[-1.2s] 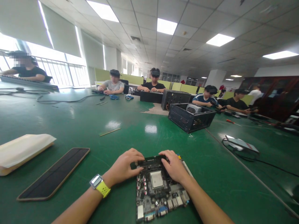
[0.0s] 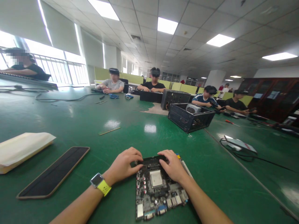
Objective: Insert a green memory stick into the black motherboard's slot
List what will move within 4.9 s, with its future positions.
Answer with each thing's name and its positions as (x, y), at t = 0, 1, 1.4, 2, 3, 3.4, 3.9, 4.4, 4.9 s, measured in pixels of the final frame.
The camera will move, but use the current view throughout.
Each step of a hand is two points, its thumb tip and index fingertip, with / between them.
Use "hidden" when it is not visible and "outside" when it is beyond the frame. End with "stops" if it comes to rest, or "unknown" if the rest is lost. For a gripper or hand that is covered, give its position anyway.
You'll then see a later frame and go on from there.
black motherboard: (162, 185) (189, 144) (169, 171) (164, 180) (162, 186) (162, 186) (162, 186) (184, 167) (199, 153)
green memory stick: (151, 158) (178, 135) (178, 135) (157, 155) (155, 160) stops
left hand: (142, 165)/(144, 163) (140, 158)/(142, 158) (144, 165)/(147, 160) (146, 173)/(149, 161) (146, 170)/(150, 163) (146, 169)/(149, 163) (141, 156)/(145, 156) (138, 154)/(142, 153) (140, 155)/(143, 155)
right hand: (162, 160)/(158, 155) (178, 151)/(178, 155) (153, 177)/(149, 174) (167, 159)/(164, 157) (166, 161)/(161, 160) (166, 160)/(161, 160) (165, 159)/(162, 158) unknown

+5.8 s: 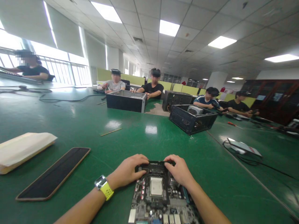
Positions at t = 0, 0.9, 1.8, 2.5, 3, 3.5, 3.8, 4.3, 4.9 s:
black motherboard: (163, 192) (163, 192) (163, 192) (163, 192) (189, 166) (178, 177) (168, 186) stops
left hand: (146, 172)/(151, 166) (145, 170)/(149, 165) (145, 170)/(148, 166) (141, 158)/(144, 157) (141, 158)/(143, 158) (144, 162)/(147, 160) (146, 171)/(149, 164) (146, 174)/(152, 162) (145, 175)/(151, 163)
right hand: (167, 164)/(164, 164) (166, 163)/(161, 163) (166, 164)/(162, 163) (131, 212)/(141, 197) (166, 171)/(167, 173) (157, 187)/(153, 185) (169, 160)/(167, 157) (167, 159)/(163, 158) (167, 159)/(163, 158)

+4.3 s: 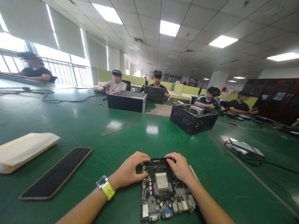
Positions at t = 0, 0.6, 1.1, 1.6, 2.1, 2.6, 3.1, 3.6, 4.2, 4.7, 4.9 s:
black motherboard: (168, 187) (168, 187) (168, 187) (177, 173) (196, 150) (166, 193) (166, 191) (166, 191) (166, 191) (166, 191) (170, 190)
green memory stick: (158, 159) (157, 160) (153, 162) (164, 154) (164, 154) (155, 164) (158, 162) stops
left hand: (147, 174)/(153, 162) (146, 175)/(152, 163) (146, 168)/(150, 159) (143, 161)/(146, 158) (144, 161)/(147, 158) (147, 173)/(150, 161) (146, 172)/(150, 165) (146, 173)/(151, 162) (146, 173)/(150, 163) (146, 167)/(149, 160) (146, 166)/(149, 160)
right hand: (168, 159)/(164, 158) (168, 159)/(164, 158) (158, 170)/(158, 168) (152, 187)/(155, 189) (180, 157)/(181, 161) (166, 163)/(163, 159) (170, 164)/(167, 165) (170, 163)/(167, 163) (170, 163)/(168, 164) (130, 221)/(143, 201) outside/(138, 212)

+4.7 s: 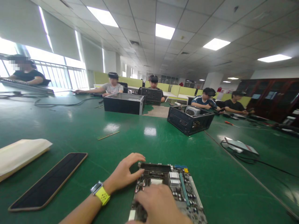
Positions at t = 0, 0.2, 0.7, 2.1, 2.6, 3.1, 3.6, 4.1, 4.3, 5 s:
black motherboard: (166, 192) (166, 192) (201, 158) (161, 198) (161, 198) (161, 198) (161, 198) (164, 196) (168, 191) (184, 170)
left hand: (143, 170)/(146, 163) (142, 169)/(146, 163) (141, 167)/(144, 162) (145, 177)/(147, 169) (144, 174)/(145, 169) (143, 174)/(144, 169) (143, 174)/(145, 170) (140, 164)/(143, 161) (140, 164)/(143, 161) (142, 168)/(145, 163)
right hand: outside/(140, 205) outside/(136, 216) (179, 161)/(180, 163) (162, 167)/(160, 169) (162, 167)/(157, 167) (162, 168)/(157, 167) (162, 168)/(159, 164) outside/(126, 222) unknown

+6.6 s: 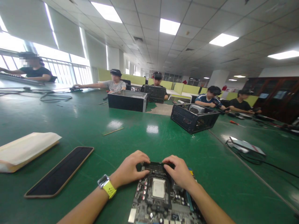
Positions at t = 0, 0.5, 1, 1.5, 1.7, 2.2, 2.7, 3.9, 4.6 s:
black motherboard: (165, 194) (165, 194) (186, 172) (201, 157) (185, 170) (166, 191) (166, 191) (166, 191) (169, 188)
left hand: (148, 172)/(151, 166) (146, 163)/(150, 159) (144, 158)/(147, 156) (145, 159)/(148, 157) (149, 167)/(151, 157) (149, 175)/(151, 155) (149, 174)/(151, 165) (148, 169)/(150, 164) (143, 155)/(143, 156)

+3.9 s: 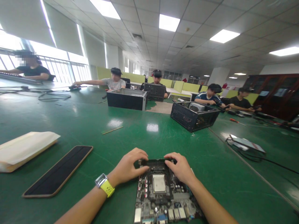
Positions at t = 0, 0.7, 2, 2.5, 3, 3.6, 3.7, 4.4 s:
black motherboard: (166, 189) (169, 186) (167, 182) (167, 182) (167, 182) (170, 181) (171, 181) (182, 169)
left hand: (147, 167)/(149, 162) (142, 154)/(143, 154) (148, 171)/(151, 157) (148, 172)/(153, 156) (148, 171)/(151, 155) (144, 156)/(145, 150) (143, 156)/(145, 151) (147, 163)/(149, 153)
right hand: (167, 160)/(165, 158) (136, 212)/(142, 208) (170, 157)/(168, 156) (170, 156)/(168, 157) (170, 157)/(168, 156) (133, 215)/(140, 204) (139, 203)/(143, 197) (159, 182)/(159, 182)

